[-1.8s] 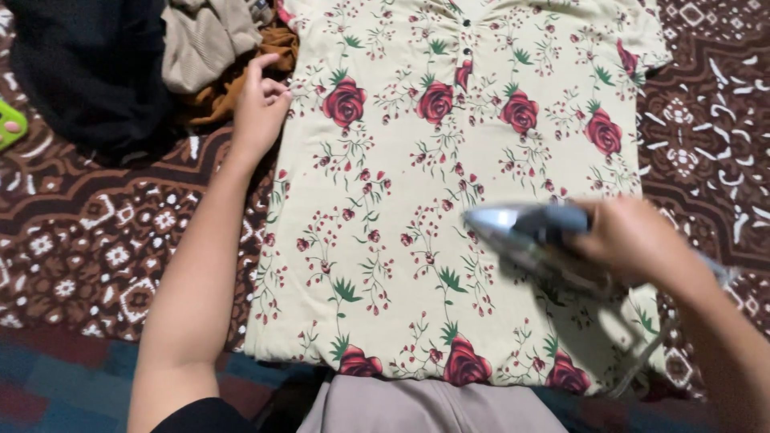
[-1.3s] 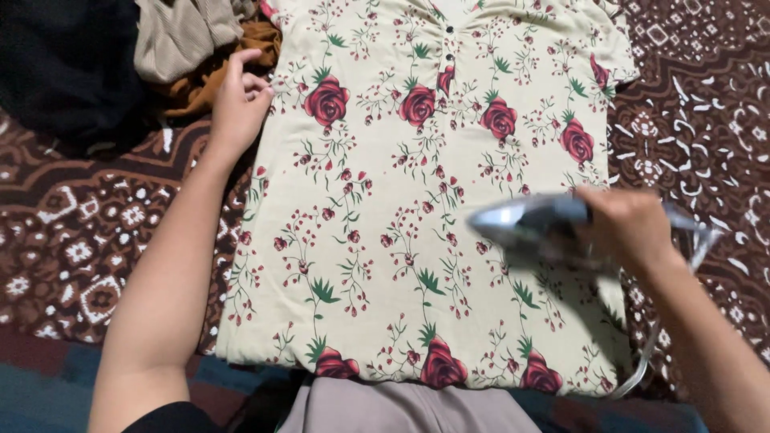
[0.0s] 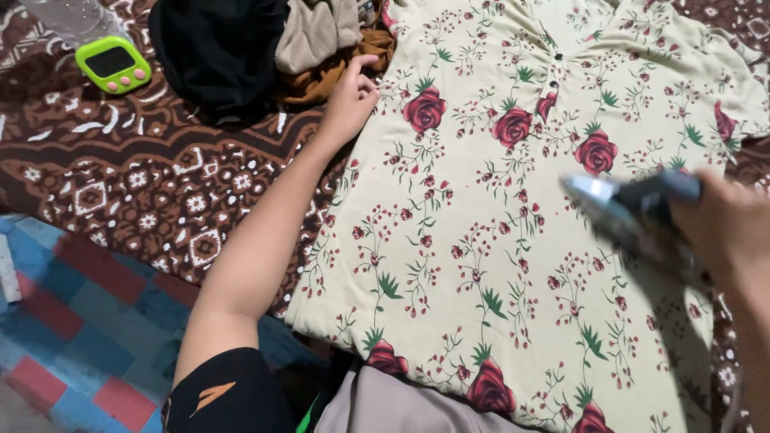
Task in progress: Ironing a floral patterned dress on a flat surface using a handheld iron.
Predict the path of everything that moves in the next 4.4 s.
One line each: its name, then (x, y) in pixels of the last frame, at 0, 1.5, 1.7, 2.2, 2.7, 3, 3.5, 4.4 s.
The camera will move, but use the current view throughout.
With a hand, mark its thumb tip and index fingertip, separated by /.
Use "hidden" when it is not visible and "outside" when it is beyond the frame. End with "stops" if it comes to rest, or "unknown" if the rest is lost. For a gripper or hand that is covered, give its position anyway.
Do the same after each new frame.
blue and silver iron: (650, 219) (694, 241) (705, 175) (682, 212) (693, 174) (694, 165) (687, 179) (687, 179)
right hand: (681, 187)/(692, 194) (703, 203)/(734, 229) outside/(758, 158) (709, 183)/(723, 170) (721, 161)/(712, 133) (748, 147)/(762, 133) (737, 157)/(739, 152) (726, 145)/(728, 147)

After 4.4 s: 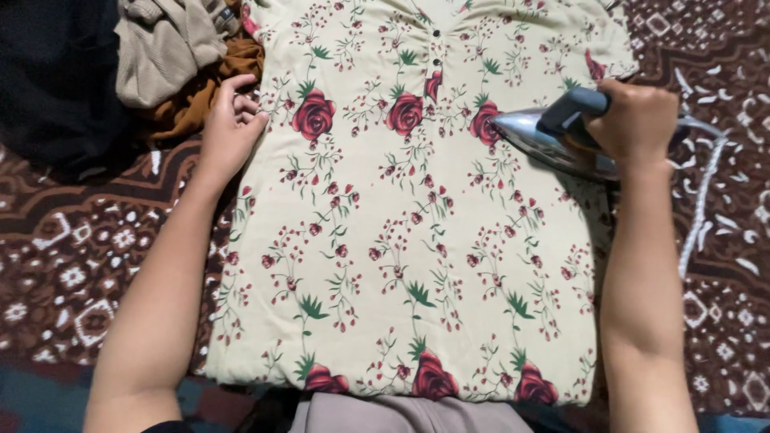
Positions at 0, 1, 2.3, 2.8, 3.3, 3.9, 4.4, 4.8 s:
blue and silver iron: (571, 135) (526, 140) (466, 282) (455, 246) (419, 160) (373, 202) (368, 204) (437, 318)
left hand: (264, 114)/(254, 79) (261, 110)/(256, 80) (266, 119)/(261, 86) (264, 117)/(258, 82) (262, 116)/(246, 76) (261, 116)/(235, 72) (260, 117)/(231, 71) (265, 102)/(240, 46)
right hand: (595, 97)/(597, 99) (554, 116)/(549, 123) (492, 272)/(476, 262) (468, 251)/(465, 244) (429, 143)/(430, 126) (391, 185)/(366, 157) (374, 202)/(384, 195) (460, 306)/(445, 297)

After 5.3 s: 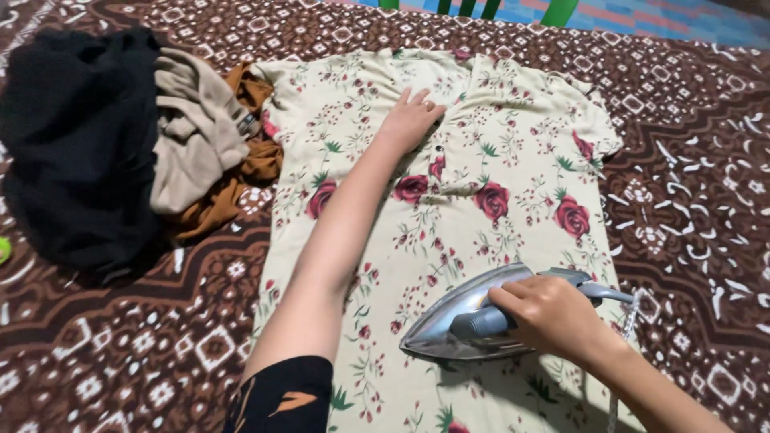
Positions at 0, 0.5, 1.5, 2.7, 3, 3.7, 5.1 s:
blue and silver iron: (491, 319) (527, 211) (527, 197) (528, 189) (527, 274) (537, 204) (572, 169)
left hand: (425, 118)/(443, 109) (376, 111)/(408, 91) (238, 106)/(237, 92) outside (311, 277)/(332, 275) (274, 216)/(264, 209) (285, 230)/(275, 196)
right hand: (520, 312)/(504, 309) (542, 189)/(543, 197) (537, 183)/(536, 172) (553, 163)/(548, 163) (527, 255)/(515, 258) (556, 184)/(559, 168) (583, 145)/(604, 150)

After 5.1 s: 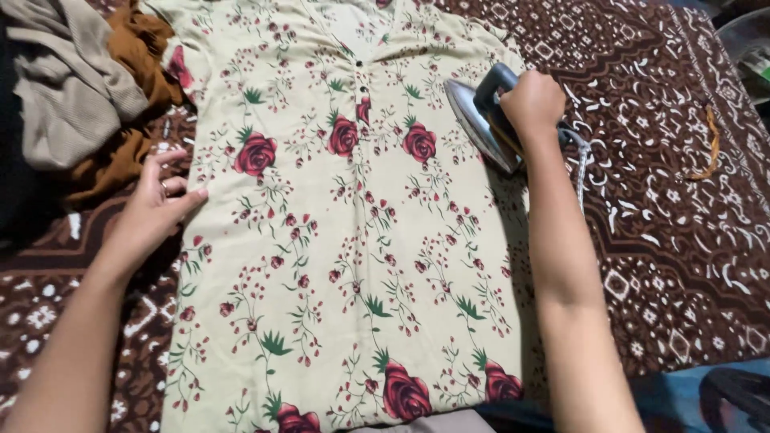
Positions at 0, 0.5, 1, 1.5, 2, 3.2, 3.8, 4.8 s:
blue and silver iron: (493, 118) (447, 266) (415, 218) (391, 162) (365, 336) (333, 214) (300, 224) (338, 200)
left hand: (203, 193)/(186, 157) (181, 198)/(158, 156) (191, 204)/(142, 140) (180, 202)/(152, 153) (226, 162)/(165, 120) (204, 110)/(162, 75) (207, 135)/(184, 84) (202, 132)/(178, 83)
right hand: (502, 94)/(520, 97) (469, 248)/(462, 253) (422, 215)/(419, 203) (399, 139)/(401, 127) (388, 334)/(378, 339) (333, 192)/(350, 200) (292, 192)/(306, 198) (338, 166)/(352, 174)

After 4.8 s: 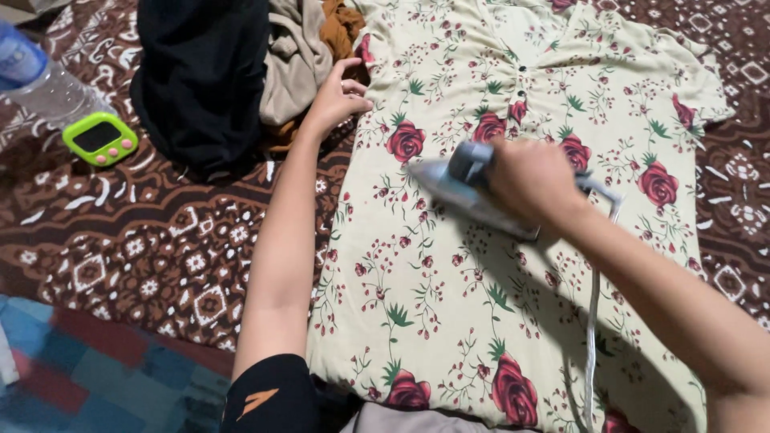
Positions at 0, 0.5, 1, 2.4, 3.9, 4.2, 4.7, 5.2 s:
blue and silver iron: (481, 188) (556, 386) (578, 185) (617, 220) (605, 132) (597, 275) (594, 290) (583, 255)
cream rose-print dress: (511, 207) (511, 207) (511, 207) (491, 198) (513, 205) stops
left hand: (371, 107)/(362, 62) (370, 98)/(356, 60) (368, 97)/(354, 60) (545, 54)/(548, 52) (472, 419)/(494, 422) (507, 419)/(526, 423) (372, 185)/(348, 164) (363, 216)/(354, 133)
right hand: (491, 155)/(501, 165) (589, 419)/(550, 388) (590, 144)/(603, 166) (627, 203)/(631, 198) (633, 109)/(632, 116) (633, 270)/(596, 247) (623, 270)/(626, 265) (606, 248)/(587, 237)

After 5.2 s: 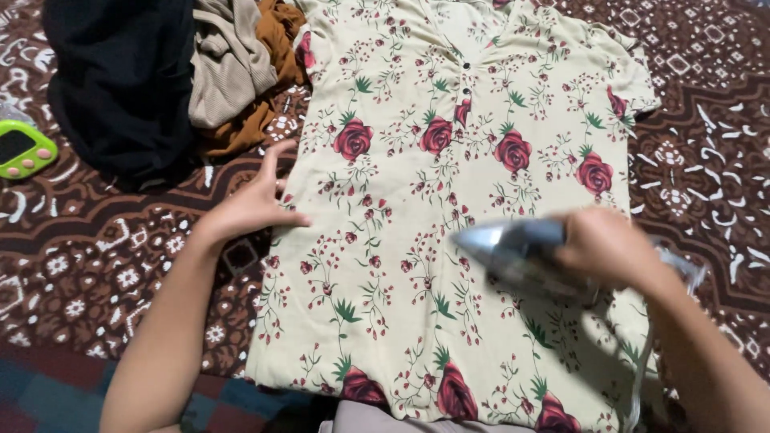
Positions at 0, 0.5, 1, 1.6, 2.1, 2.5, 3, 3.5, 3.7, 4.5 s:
blue and silver iron: (529, 255) (506, 241) (475, 303) (485, 144) (446, 333) (440, 186) (402, 330) (411, 159) (408, 163) (375, 285)
left hand: (309, 228)/(297, 142) (313, 236)/(281, 144) (270, 330)/(222, 232) (260, 330)/(244, 236) (276, 367)/(223, 282) (232, 374)/(242, 273) (230, 367)/(276, 266) (321, 161)/(302, 161) (310, 151)/(300, 154) (311, 147)/(300, 114)
right hand: (550, 248)/(533, 237) (533, 233)/(531, 216) (504, 305)/(468, 280) (507, 126)/(505, 125) (491, 339)/(453, 325) (455, 154)/(459, 165) (401, 323)/(414, 327) (418, 136)/(426, 129) (410, 146)/(421, 136) (386, 303)/(385, 285)

